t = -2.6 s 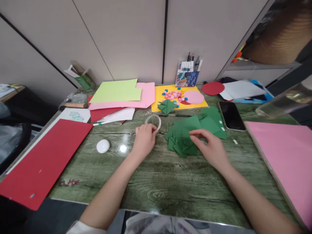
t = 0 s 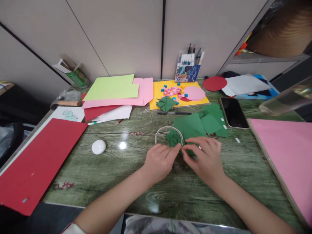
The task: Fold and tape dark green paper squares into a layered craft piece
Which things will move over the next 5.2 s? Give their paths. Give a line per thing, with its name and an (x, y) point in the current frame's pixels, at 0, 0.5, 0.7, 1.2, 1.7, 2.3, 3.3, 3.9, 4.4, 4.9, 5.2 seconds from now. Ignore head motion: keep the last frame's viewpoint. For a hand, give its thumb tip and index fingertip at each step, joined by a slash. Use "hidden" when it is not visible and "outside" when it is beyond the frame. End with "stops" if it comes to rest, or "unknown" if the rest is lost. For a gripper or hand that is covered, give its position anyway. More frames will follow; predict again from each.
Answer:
white tape roll: (169, 138) (165, 133) (143, 119) (145, 121) stops
layered dark green folded paper piece: (178, 140) (178, 140) (178, 140) (179, 144) (178, 152) (174, 156) (187, 145) (188, 142) (187, 144) (189, 147) (182, 157)
small white piece of tape: hidden (199, 129) (200, 120) (184, 124) (184, 126) (184, 126) (198, 122) (203, 122) (202, 123) (203, 121) (195, 124)
left hand: (175, 154)/(181, 146) (171, 146)/(175, 142) (150, 126)/(151, 120) (167, 140)/(169, 130) (170, 140)/(170, 136) (168, 136)/(167, 128) (171, 137)/(170, 135) (167, 133)/(172, 141) (180, 152)/(175, 156) (175, 144)/(169, 131) (176, 147)/(172, 139)
right hand: (185, 148)/(186, 149) (202, 131)/(200, 131) (198, 131)/(200, 121) (183, 140)/(184, 126) (182, 142)/(183, 127) (181, 146)/(184, 126) (193, 135)/(199, 122) (195, 134)/(203, 122) (195, 134)/(202, 122) (191, 137)/(201, 122) (185, 147)/(196, 125)

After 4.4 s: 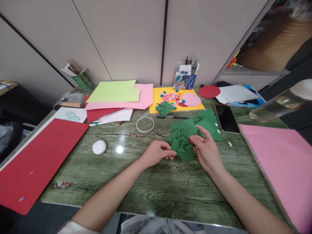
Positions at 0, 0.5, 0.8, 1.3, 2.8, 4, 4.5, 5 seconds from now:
layered dark green folded paper piece: (182, 143) (183, 145) (177, 154) (177, 158) (172, 152) stops
small white piece of tape: (197, 126) (198, 124) (191, 127) (192, 128) (187, 142) (177, 148) stops
left hand: (177, 153)/(173, 157) (173, 145)/(167, 134) (174, 148)/(170, 141) (176, 150)/(173, 148) (172, 147)/(172, 144) stops
right hand: (190, 136)/(197, 126) (187, 138)/(197, 125) (182, 148)/(192, 128) (186, 146)/(192, 129) (189, 145)/(188, 142) (180, 147)/(177, 149) stops

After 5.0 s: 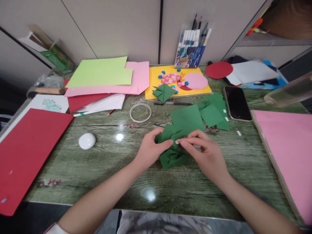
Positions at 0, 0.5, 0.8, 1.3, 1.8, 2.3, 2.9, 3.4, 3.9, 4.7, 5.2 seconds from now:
right hand: (183, 142)/(178, 143) (184, 146)/(176, 143) (188, 150)/(178, 146) (184, 142)/(184, 143) (179, 140)/(188, 148) (178, 142)/(185, 148) (179, 141)/(186, 149) (179, 142)/(186, 148) (179, 143)/(187, 149) (181, 143)/(178, 140) (180, 146)/(176, 143)

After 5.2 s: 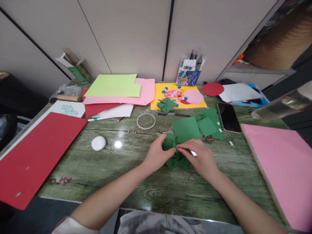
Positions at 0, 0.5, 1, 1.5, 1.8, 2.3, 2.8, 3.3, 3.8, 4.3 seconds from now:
layered dark green folded paper piece: (175, 152) (175, 153) (175, 153) (175, 154) (175, 154) (175, 153) (176, 152) (174, 145) (176, 141) (181, 146)
small white piece of tape: (177, 147) hidden hidden hidden hidden hidden (190, 136) (179, 126) stops
left hand: (174, 149)/(172, 144) (174, 150)/(173, 146) (174, 150)/(173, 145) (174, 151)/(173, 147) (175, 151)/(174, 146) (174, 151)/(175, 145) (175, 149)/(175, 143) (170, 137)/(168, 131) (168, 138)/(165, 135) (171, 142)/(169, 138)
right hand: (181, 150)/(177, 148) (180, 151)/(177, 150) (181, 150)/(178, 149) (181, 152)/(178, 151) (181, 152)/(178, 151) (182, 151)/(179, 151) (195, 140)/(191, 137) (191, 140)/(187, 143) (189, 147)/(189, 144) (193, 145)/(192, 142)

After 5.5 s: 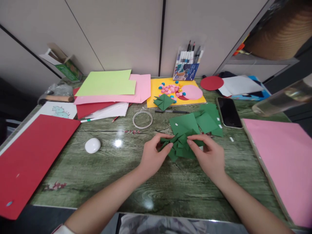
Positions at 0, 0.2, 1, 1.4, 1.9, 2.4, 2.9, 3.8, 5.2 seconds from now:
layered dark green folded paper piece: (180, 145) (180, 145) (178, 144) (177, 144) (176, 147) (175, 148) (175, 151) (175, 149) (174, 154)
left hand: (170, 144)/(172, 139) (170, 144)/(173, 139) (170, 144)/(174, 139) (170, 144)/(174, 139) (170, 145)/(172, 140) (170, 146)/(173, 142) (168, 148)/(167, 152) (168, 146)/(169, 148) (168, 151)/(162, 156)
right hand: (190, 141)/(188, 139) (190, 143)/(187, 138) (187, 142)/(185, 143) (186, 145)/(182, 144) (184, 146)/(179, 145) (184, 147)/(178, 145) (183, 148)/(178, 146) (184, 146)/(181, 145) (178, 152)/(176, 151)

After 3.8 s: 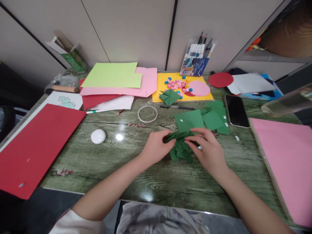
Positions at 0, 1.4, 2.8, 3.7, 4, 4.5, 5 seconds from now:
layered dark green folded paper piece: (180, 144) (179, 149) (180, 151) stops
left hand: (174, 141)/(175, 142) (173, 145)/(167, 150) (177, 147)/(171, 151) (179, 144)/(180, 146) (180, 144)/(179, 147) stops
right hand: (189, 141)/(187, 140) (184, 147)/(181, 146) (185, 147)/(183, 148) (187, 145)/(186, 145) stops

